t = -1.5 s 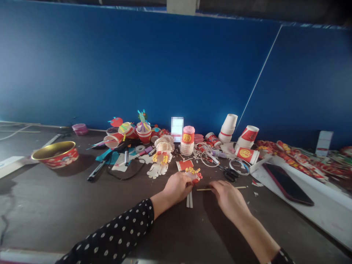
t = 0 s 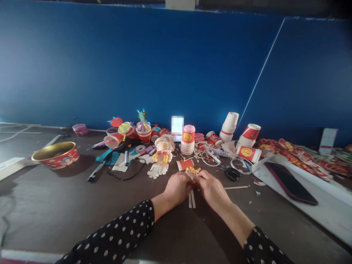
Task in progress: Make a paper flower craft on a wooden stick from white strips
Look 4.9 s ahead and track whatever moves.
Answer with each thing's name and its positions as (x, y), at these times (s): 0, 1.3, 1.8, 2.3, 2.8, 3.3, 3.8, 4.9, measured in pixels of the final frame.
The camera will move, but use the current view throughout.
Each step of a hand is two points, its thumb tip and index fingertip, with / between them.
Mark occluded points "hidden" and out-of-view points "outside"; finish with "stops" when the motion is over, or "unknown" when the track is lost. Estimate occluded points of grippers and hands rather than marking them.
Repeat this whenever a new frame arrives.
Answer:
thin wooden stick: (227, 188) (222, 195) (221, 196) (225, 203) (225, 204) (226, 206) stops
left hand: (191, 185)/(191, 188) (198, 202)/(196, 194) (198, 203)/(195, 201) (197, 201)/(196, 203) (194, 200)/(196, 205) (192, 200)/(195, 204) (198, 205)/(196, 205) (196, 203)/(195, 203)
right hand: (197, 182)/(190, 180) (206, 192)/(205, 198) (206, 195)/(203, 202) (206, 200)/(203, 205) (202, 204)/(201, 205) (202, 203)/(200, 206) (201, 201)/(199, 203) (205, 210)/(195, 207)

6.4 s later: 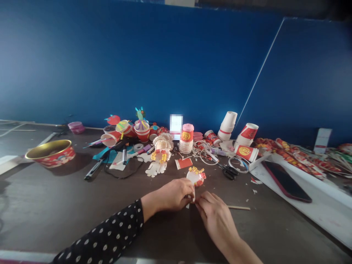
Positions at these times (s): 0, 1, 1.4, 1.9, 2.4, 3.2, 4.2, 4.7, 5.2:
left hand: (194, 200)/(195, 205) (193, 202)/(195, 204) (194, 202)/(195, 204) (190, 202)/(194, 204) (191, 203)/(194, 205) (189, 202)/(193, 204) (191, 201)/(194, 194) (192, 199)/(195, 200) (190, 203)/(192, 206)
right hand: (199, 201)/(196, 208) (202, 202)/(195, 206) (203, 203)/(196, 204) (199, 203)/(195, 208) (199, 201)/(196, 208) (204, 200)/(196, 204) (202, 206)/(194, 205) (202, 207)/(194, 200) (199, 203)/(196, 209)

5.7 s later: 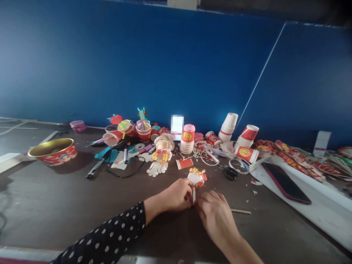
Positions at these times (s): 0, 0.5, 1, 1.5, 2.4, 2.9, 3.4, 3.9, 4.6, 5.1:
thin wooden stick: (229, 210) (229, 214) (229, 214) (229, 213) (229, 211) (228, 211) (227, 210) (227, 210) (225, 206) (224, 205)
left hand: (190, 204)/(193, 207) (192, 205)/(196, 207) (192, 205)/(195, 206) (191, 204)/(194, 206) (190, 205)/(193, 206) (191, 202)/(195, 205) (190, 202)/(194, 206) (193, 199)/(195, 202) (193, 197)/(196, 200) (193, 196)/(195, 201)
right hand: (199, 202)/(196, 209) (203, 204)/(198, 210) (203, 204)/(197, 209) (205, 203)/(196, 204) (202, 202)/(195, 206) (203, 204)/(196, 206) (203, 212)/(196, 210) (202, 209)/(195, 205) (201, 203)/(195, 197) (204, 211)/(196, 201)

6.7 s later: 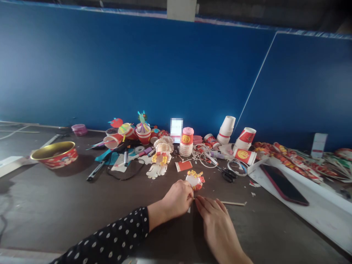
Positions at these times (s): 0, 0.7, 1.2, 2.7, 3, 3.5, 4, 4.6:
thin wooden stick: (221, 202) (220, 199) (220, 196) (219, 191) (219, 191) (220, 191) (230, 193) (230, 193)
left hand: (191, 197)/(193, 202) (190, 199)/(193, 199) (192, 194)/(190, 194) (192, 187)/(193, 190) (193, 188)/(195, 190) (193, 188)/(194, 191) (192, 188)/(192, 192) (190, 187)/(192, 190)
right hand: (207, 211)/(194, 201) (202, 207)/(192, 197) (200, 198)/(194, 196) (206, 199)/(195, 188) (206, 197)/(197, 189) (213, 188)/(208, 192) (201, 185)/(195, 181) (196, 185)/(193, 188)

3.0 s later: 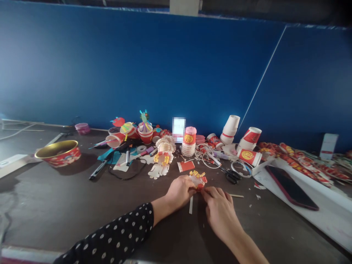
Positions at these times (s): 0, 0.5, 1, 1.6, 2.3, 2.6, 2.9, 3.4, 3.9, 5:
thin wooden stick: (223, 194) (224, 194) (235, 197) (235, 197) (235, 197) (234, 197) (233, 199) (228, 206) (222, 205) (228, 211)
left hand: (197, 190)/(198, 192) (196, 190)/(197, 194) (195, 190)/(195, 195) (193, 189)/(194, 192) (195, 187)/(195, 191) (194, 186)/(194, 190) (204, 206)/(200, 200) (200, 206)/(196, 202) (198, 209)/(195, 207) (193, 204)/(196, 206)
right hand: (210, 200)/(200, 191) (217, 191)/(211, 194) (204, 187)/(198, 183) (200, 188)/(196, 190) (214, 187)/(207, 184) (224, 194)/(220, 194) (222, 193)/(220, 199) (213, 199)/(211, 205) (207, 200)/(205, 208) (201, 205)/(202, 209)

